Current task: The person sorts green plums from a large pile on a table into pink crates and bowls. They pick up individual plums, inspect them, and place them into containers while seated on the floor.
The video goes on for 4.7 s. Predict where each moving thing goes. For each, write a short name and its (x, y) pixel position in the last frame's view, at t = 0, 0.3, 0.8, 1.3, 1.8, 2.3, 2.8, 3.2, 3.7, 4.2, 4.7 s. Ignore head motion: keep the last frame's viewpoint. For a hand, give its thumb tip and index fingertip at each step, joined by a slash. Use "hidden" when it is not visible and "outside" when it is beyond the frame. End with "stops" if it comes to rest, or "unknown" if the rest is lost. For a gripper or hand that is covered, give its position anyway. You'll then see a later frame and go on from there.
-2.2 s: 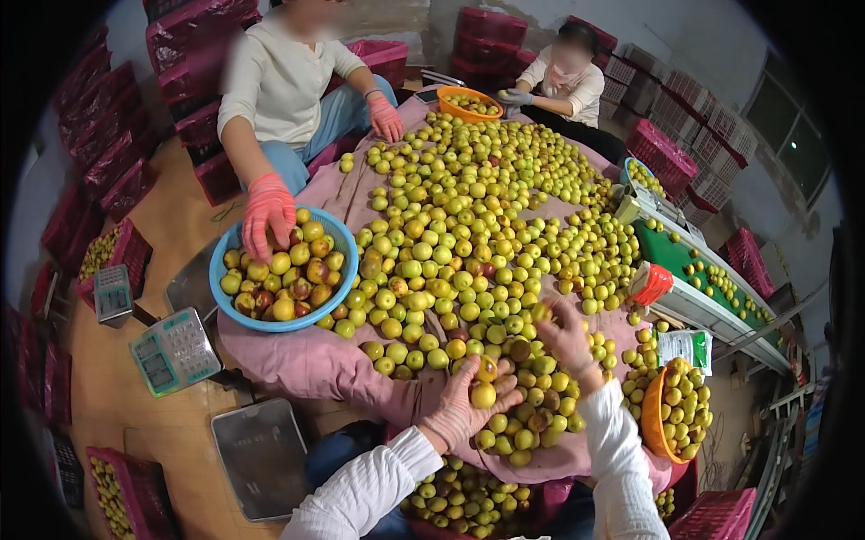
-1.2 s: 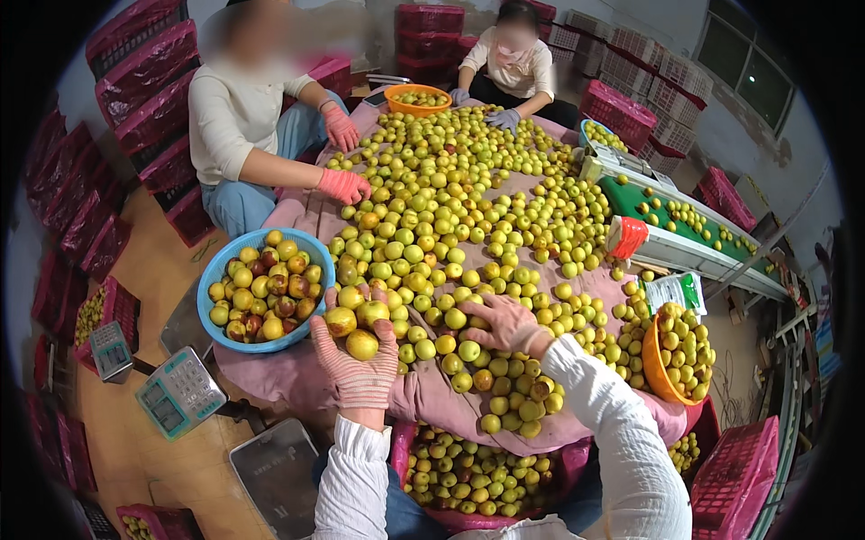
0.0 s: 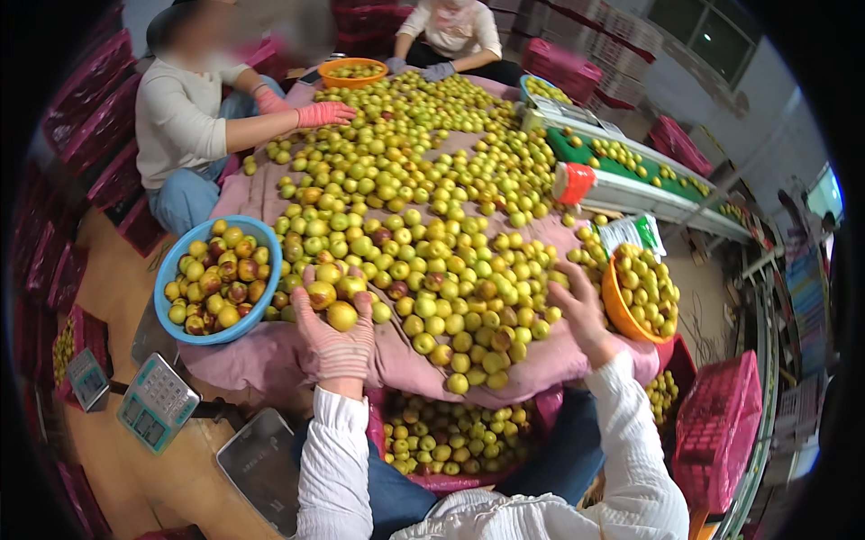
handful of large yellow-green plums: (335, 294) (360, 299) (339, 300) (329, 304) (330, 301) (306, 301) (311, 302) (310, 309) (366, 307) (334, 297) (308, 297)
left hand: (297, 292)/(319, 272) (321, 286)/(343, 270) (302, 288)/(323, 272) (290, 295)/(311, 274) (289, 293)/(311, 272) (264, 296)/(286, 273) (267, 298)/(288, 273) (269, 302)/(295, 280) (324, 290)/(362, 270) (280, 292)/(326, 259) (253, 297)/(288, 262)
right hand: (547, 294)/(548, 274) (681, 405)/(676, 402) (512, 335)/(511, 311) (474, 307)/(472, 286) (441, 273)/(434, 257) (416, 279)/(409, 267) (418, 234)/(418, 235) (422, 248)/(409, 240) (423, 258)/(400, 257) (459, 304)/(462, 293) (472, 267)/(476, 259)

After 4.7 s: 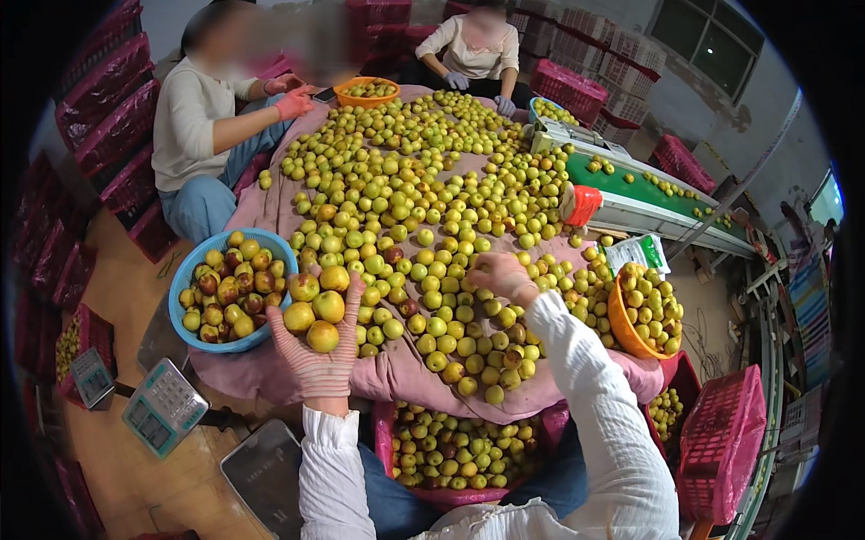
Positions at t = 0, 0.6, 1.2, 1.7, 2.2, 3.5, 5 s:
handful of large yellow-green plums: (318, 305) (368, 309) (353, 311) (281, 318) (287, 312) (324, 306) (322, 344)
handful of red-blotched plums: hidden hidden hidden hidden hidden (406, 249) (434, 326)
left hand: (265, 305)/(298, 271) (320, 300)/(361, 273) (290, 312)/(338, 274) (229, 335)/(256, 288) (234, 324)/(266, 280) (267, 311)/(308, 272) (265, 346)/(307, 312)
right hand: (474, 276)/(478, 268) (446, 295)/(444, 271) (434, 219)/(435, 213) (431, 257)/(418, 243) (396, 259)/(390, 249) (409, 256)/(405, 240) (440, 284)/(409, 305)

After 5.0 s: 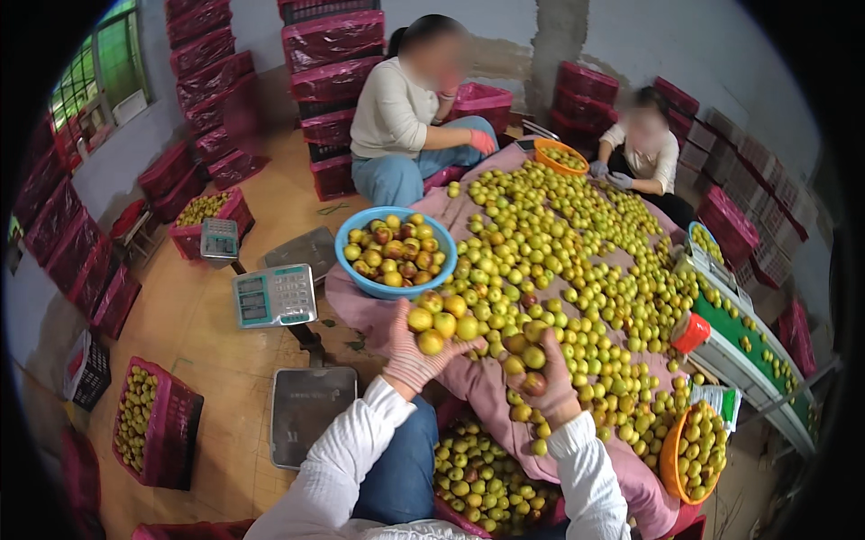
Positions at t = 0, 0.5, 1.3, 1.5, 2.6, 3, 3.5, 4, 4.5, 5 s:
pink lined crate of plums: (495, 477) (495, 477) (495, 477) (495, 477) (495, 477) (495, 477) (495, 477) (480, 477) (508, 508) (493, 482)
handful of large yellow-green plums: (441, 321) (375, 238) hidden hidden hidden hidden hidden hidden hidden hidden
handful of red-blotched plums: (526, 358) (429, 241) hidden hidden hidden hidden hidden hidden hidden hidden
left hand: (400, 297)/(443, 294) (383, 239)/(382, 222) (402, 259)/(404, 258) (409, 259)/(410, 253) (458, 334)/(462, 320) (481, 515)/(479, 511) (479, 500)/(474, 495) (453, 528)/(450, 523) (469, 536)/(471, 528) (449, 512)/(448, 511)
right hand: (547, 328)/(517, 333) (425, 230)/(434, 220) (458, 245)/(455, 240) (496, 268)/(491, 265) (532, 453)/(522, 440) (560, 453)/(556, 449) (541, 485)/(531, 481) (538, 472)/(529, 454) outside (529, 516)/(539, 496)

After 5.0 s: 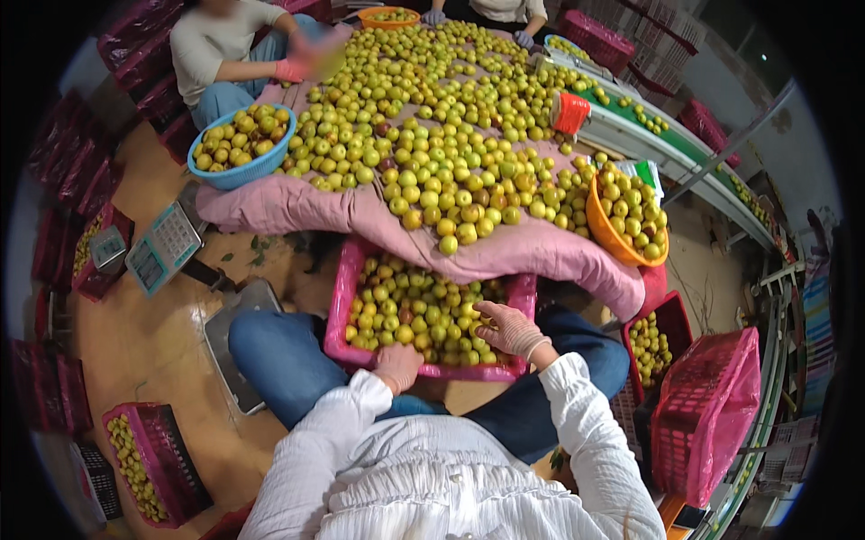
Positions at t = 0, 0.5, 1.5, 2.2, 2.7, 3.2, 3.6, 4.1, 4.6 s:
pink lined crate of plums: (430, 310) (431, 316) (431, 316) (431, 316) (431, 316) (431, 316) (431, 316) (421, 316) (433, 335)
large batch of green plums: (446, 196) (446, 196) (437, 202) (429, 262) hidden hidden hidden hidden hidden
small batch of green plums: hidden hidden hidden (430, 166) (430, 166) (432, 203) (428, 256) hidden hidden
left hand: (411, 366)/(410, 366) (358, 190)/(346, 183) (393, 167)/(394, 165) (424, 234)/(423, 231) (379, 154)/(374, 153) (422, 154)/(432, 157) (432, 207)/(435, 209) (401, 379)/(393, 371) (421, 399)/(421, 394)
right hand: (481, 327)/(481, 303) (550, 193)/(558, 194) (481, 177)/(476, 168) (443, 243)/(443, 214) (525, 173)/(532, 172) (439, 165)/(438, 153) (438, 216)/(432, 204) (443, 371)/(446, 363) (471, 396)/(469, 389)

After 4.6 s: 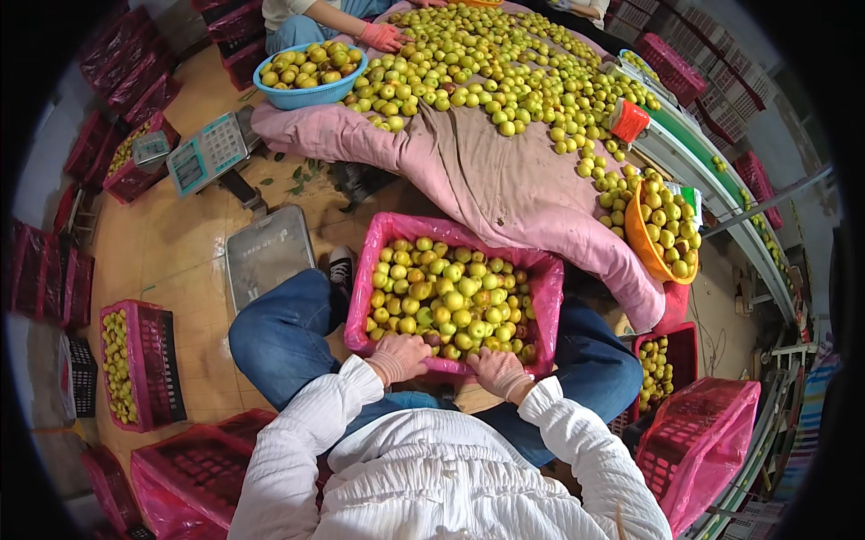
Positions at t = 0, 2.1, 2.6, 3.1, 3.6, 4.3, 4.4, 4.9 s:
small batch of green plums: hidden (529, 133) (519, 138) (488, 199) hidden hidden hidden hidden
left hand: (424, 356)/(425, 351) (453, 117)/(436, 111) (502, 108)/(506, 111) (488, 155)/(493, 159) (430, 282)/(427, 255) (457, 343)/(467, 319) (431, 342)/(442, 321) (368, 288)/(362, 280)
right hand: (474, 368)/(473, 360) (609, 179)/(620, 187) (553, 133)/(551, 128) (508, 172)/(511, 166) (484, 270)/(487, 256) (493, 332)/(489, 316) (503, 325)/(501, 312) (542, 313)/(544, 307)

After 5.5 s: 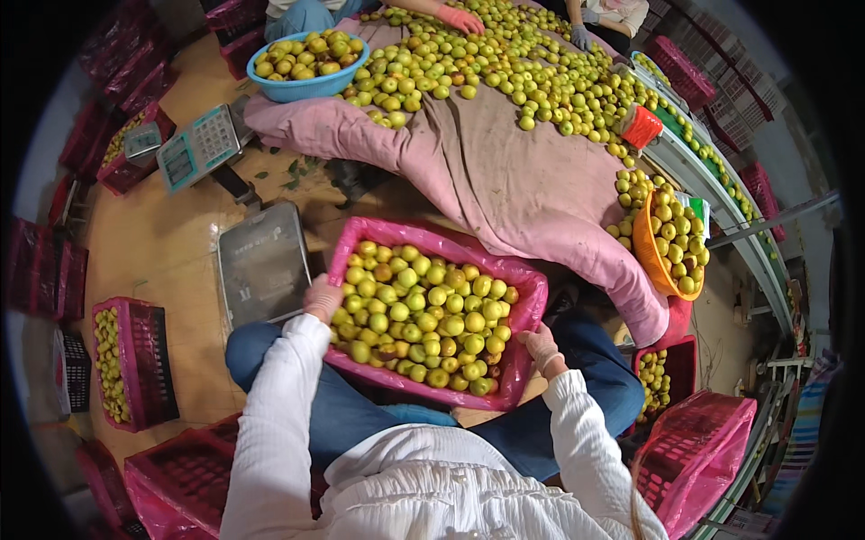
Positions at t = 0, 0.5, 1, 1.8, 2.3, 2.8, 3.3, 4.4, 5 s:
pink lined crate of plums: (428, 315) (438, 316) (444, 309) (439, 305) (437, 302) (438, 304) (442, 304) (395, 294) (244, 273)
left hand: (338, 277)/(329, 280) (351, 286)/(344, 288) (356, 287)/(351, 282) (354, 288)/(347, 283) (355, 291)/(346, 282) (354, 290)/(346, 281) (352, 291)/(345, 281) (312, 274)/(309, 274) (175, 295)/(177, 297)
right hand: (517, 333)/(517, 321) (529, 331)/(530, 324) (538, 326)/(539, 321) (408, 364)/(415, 346) (408, 337)/(411, 316) (402, 333)/(415, 320) (406, 321)/(412, 312) (519, 309)/(509, 304) (352, 216)/(356, 217)

